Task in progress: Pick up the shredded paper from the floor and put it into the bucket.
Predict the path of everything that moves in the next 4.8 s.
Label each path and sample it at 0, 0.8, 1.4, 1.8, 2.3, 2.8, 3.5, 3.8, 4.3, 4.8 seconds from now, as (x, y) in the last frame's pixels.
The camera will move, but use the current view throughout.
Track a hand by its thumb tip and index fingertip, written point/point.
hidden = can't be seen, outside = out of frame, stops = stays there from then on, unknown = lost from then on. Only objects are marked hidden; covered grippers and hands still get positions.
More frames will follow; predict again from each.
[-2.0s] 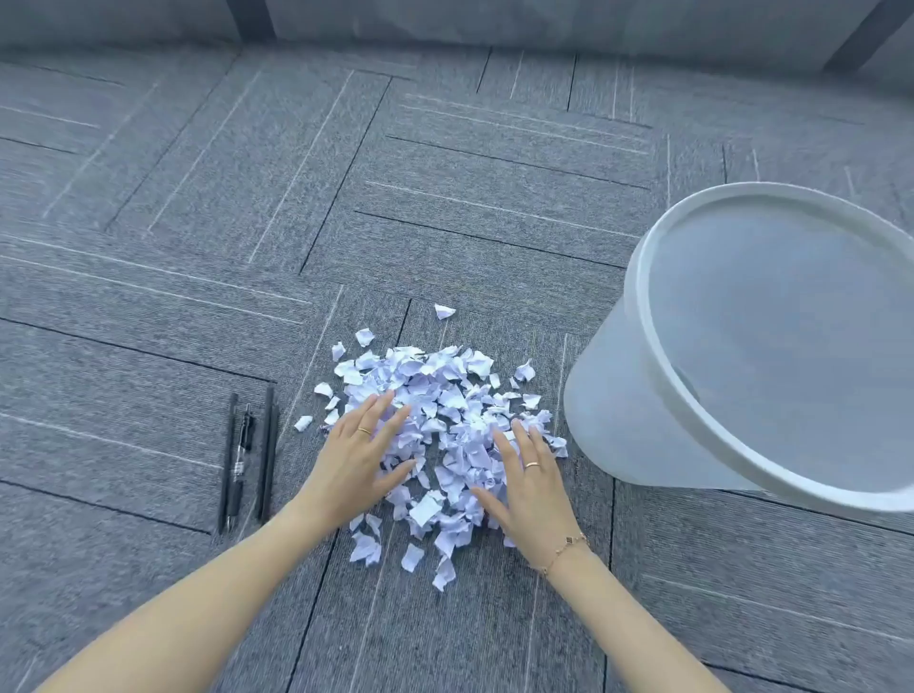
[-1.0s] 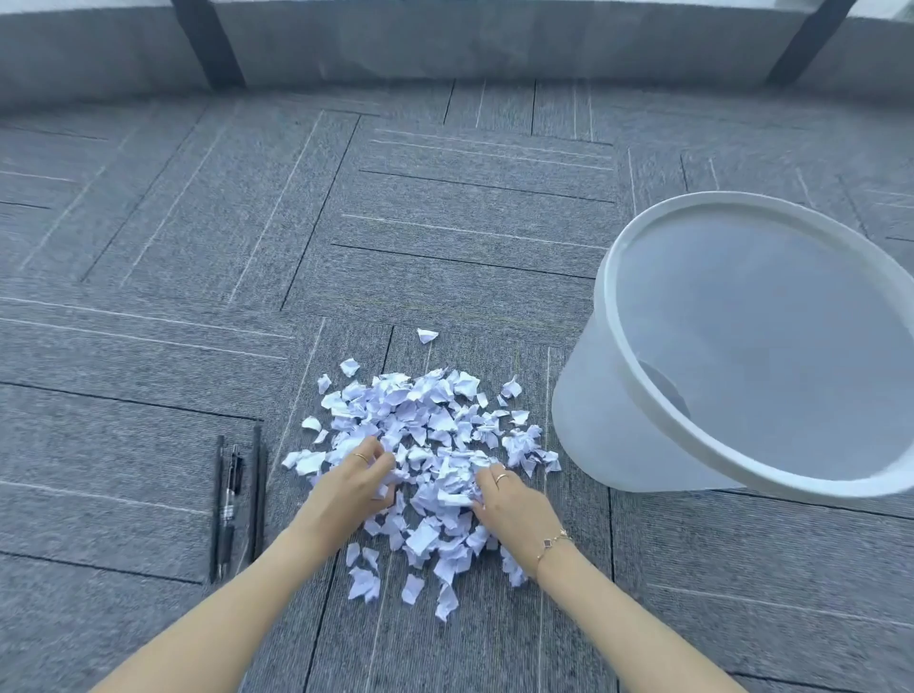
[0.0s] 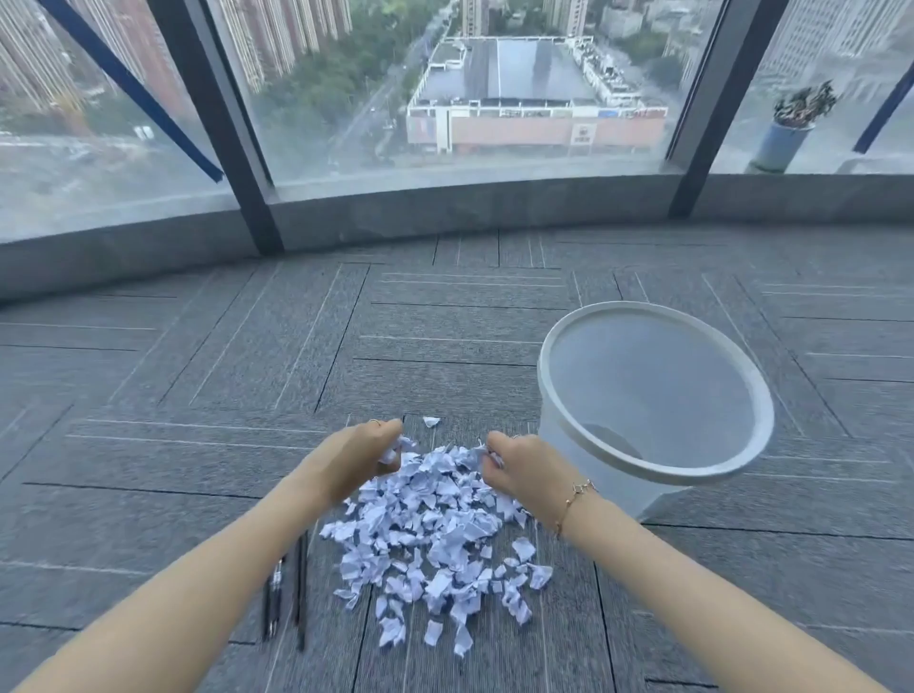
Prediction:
shredded white paper scraps: (436, 493) (599, 360) (600, 395) (441, 533) (441, 533) (441, 533) (435, 534) (432, 532) (429, 542) (430, 541)
left hand: (394, 455)/(388, 446) (601, 349)/(600, 343) (610, 372)/(618, 374) (618, 384)/(619, 382) (479, 372)/(488, 342) (368, 471)/(371, 435) (357, 484)/(356, 456) (370, 453)/(370, 425) (384, 453)/(389, 432) (394, 485)/(396, 470)
right hand: (481, 451)/(497, 464) (658, 340)/(660, 352) (646, 378)/(653, 388) (661, 396)/(653, 396) (568, 406)/(571, 336) (471, 449)/(464, 396) (478, 494)/(484, 458) (456, 448)/(463, 416) (429, 455)/(417, 422) (450, 484)/(423, 462)

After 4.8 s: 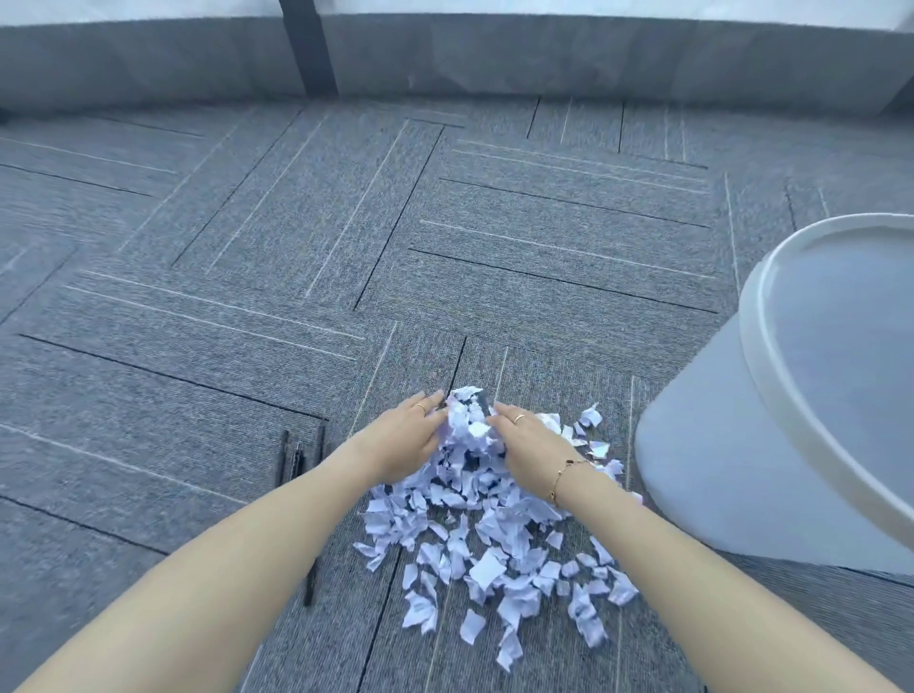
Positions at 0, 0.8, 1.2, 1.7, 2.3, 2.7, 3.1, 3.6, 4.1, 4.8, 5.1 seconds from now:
shredded white paper scraps: (474, 493) (476, 494) (468, 493) (460, 499) (458, 496) (460, 484) (466, 444) (511, 323) (682, 287) (657, 432) (487, 491)
left hand: (444, 428)/(448, 407) (440, 554)/(435, 483) (435, 537)/(425, 500) (435, 524)/(432, 495) (425, 506)/(420, 504) (430, 503)/(419, 502) (441, 469)/(419, 482) (526, 334)/(491, 348) (912, 232)/(887, 224) (889, 364)/(838, 362) (850, 406)/(834, 375)
right hand: (518, 441)/(485, 403) (518, 585)/(525, 526) (486, 570)/(504, 505) (472, 525)/(483, 484) (476, 532)/(488, 518) (489, 536)/(492, 524) (529, 481)/(513, 469) (637, 390)/(640, 384) outside outside outside

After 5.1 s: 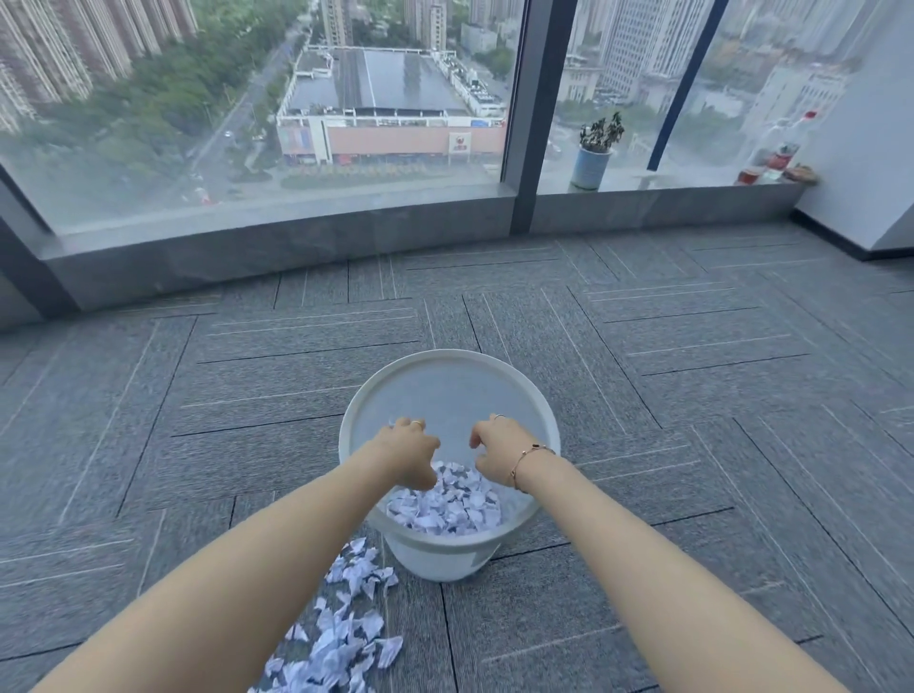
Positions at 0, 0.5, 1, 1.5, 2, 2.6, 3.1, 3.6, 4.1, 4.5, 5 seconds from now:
shredded white paper scraps: (340, 629) (340, 629) (340, 629) (340, 629) (314, 638) (331, 645) (321, 657) (304, 655) (309, 652) (306, 646) (309, 639)
left hand: (424, 467)/(432, 445) (391, 433)/(394, 415) (191, 510)/(198, 490) (141, 621)/(133, 583) (200, 638)/(178, 584) (269, 583)/(263, 532) (262, 605)/(263, 581) (227, 671)/(227, 614) outside/(216, 663) (247, 674)/(233, 609) (263, 685)/(259, 615)
right hand: (483, 454)/(472, 446) (442, 463)/(448, 430) (300, 495)/(300, 452) (269, 589)/(266, 550) (318, 603)/(312, 564) (304, 570)/(325, 514) (291, 604)/(299, 572) (287, 654)/(294, 613) outside/(339, 613) (286, 674)/(312, 596) (274, 682)/(298, 603)

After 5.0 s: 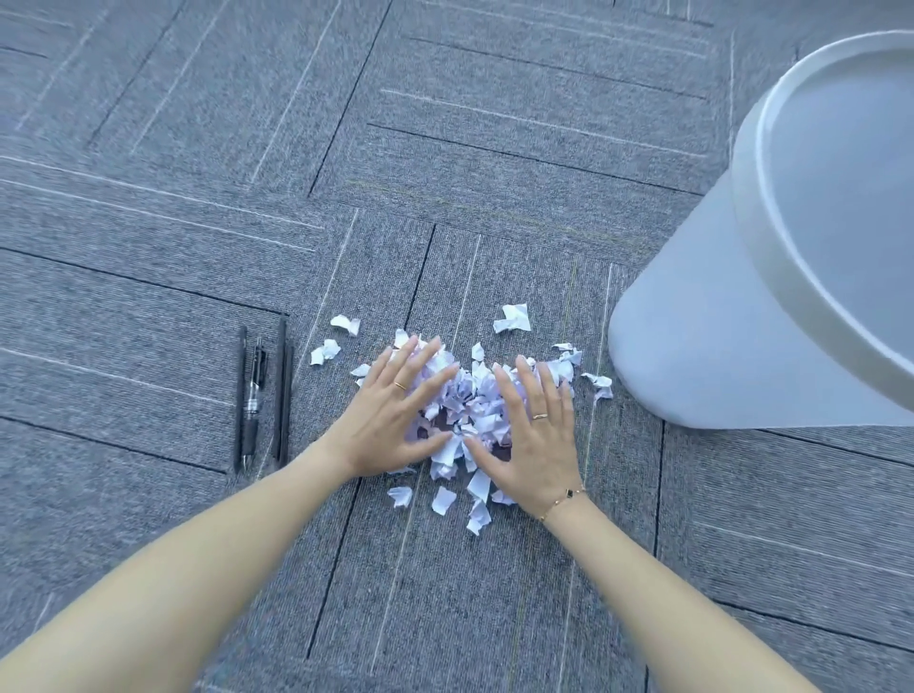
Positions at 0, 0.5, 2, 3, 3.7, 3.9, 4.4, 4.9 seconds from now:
shredded white paper scraps: (461, 402) (464, 392) (485, 322) (747, 193) (716, 263) (461, 403) stops
left hand: (453, 432)/(456, 362) (427, 418)/(446, 368) (476, 341)/(434, 343) outside (895, 202)/(852, 197) (783, 252)/(821, 223) (701, 65)/(698, 30) (367, 280)/(365, 230)
right hand: (466, 435)/(501, 370) (472, 399)/(492, 354) (535, 370)/(562, 377) outside outside outside outside/(893, 92) (560, 292)/(549, 264)

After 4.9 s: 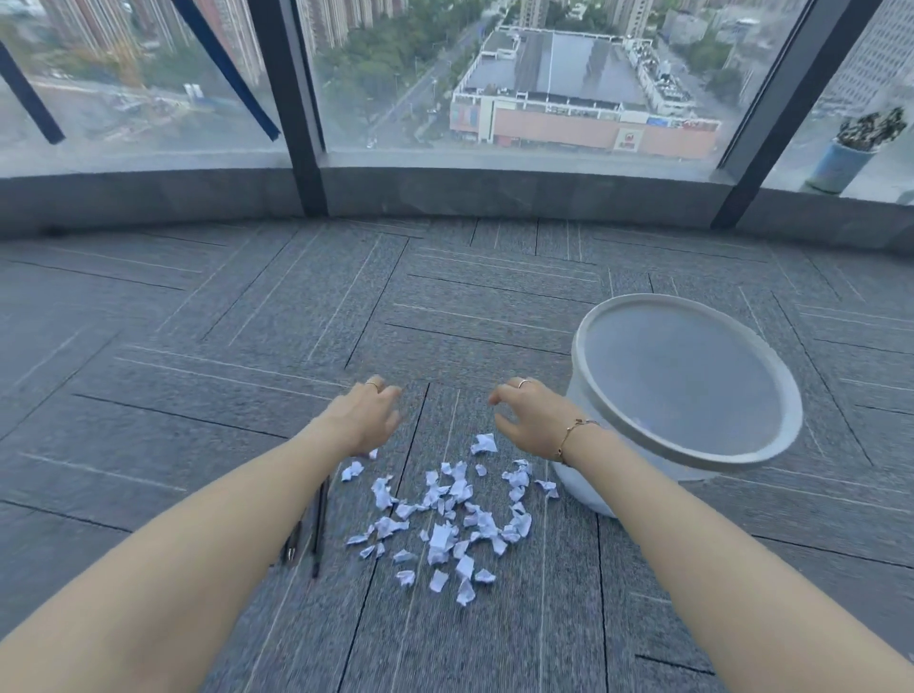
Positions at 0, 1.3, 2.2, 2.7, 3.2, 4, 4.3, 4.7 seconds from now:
shredded white paper scraps: (446, 517) (443, 529) (456, 538) (442, 540) (458, 548) (443, 544) (441, 545) (430, 531)
left hand: (396, 410)/(394, 385) (403, 493)/(401, 461) (460, 488)/(467, 460) (412, 518)/(410, 478) (426, 521)/(434, 491) (432, 601)/(414, 519) (436, 551)/(413, 485) (421, 546)/(419, 490)
right hand: (497, 410)/(492, 398) (483, 518)/(483, 487) (472, 482)/(468, 456) (482, 502)/(479, 471) (489, 469)/(490, 446) (447, 597)/(478, 532) (448, 550)/(482, 497) (436, 535)/(448, 480)

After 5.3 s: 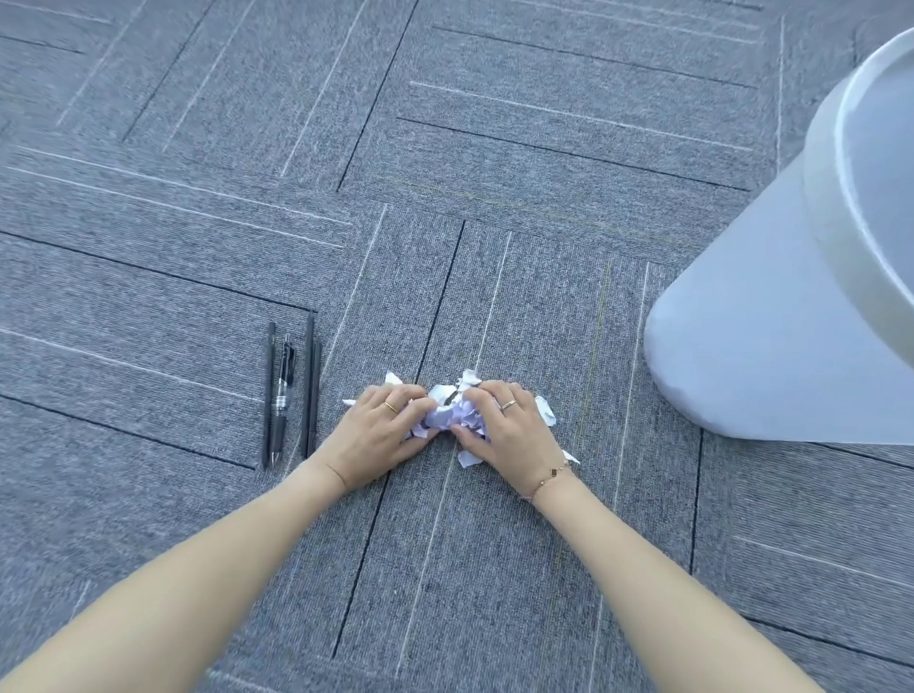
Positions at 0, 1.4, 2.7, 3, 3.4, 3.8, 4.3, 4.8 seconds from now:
shredded white paper scraps: (451, 412) (489, 391) outside outside (830, 327) stops
left hand: (433, 430)/(430, 404) (463, 414)/(447, 408) outside outside outside/(891, 200) outside (746, 74)/(752, 6) (404, 313)/(414, 257)
right hand: (455, 419)/(470, 394) (538, 397)/(548, 400) outside outside outside outside outside (617, 322)/(593, 270)

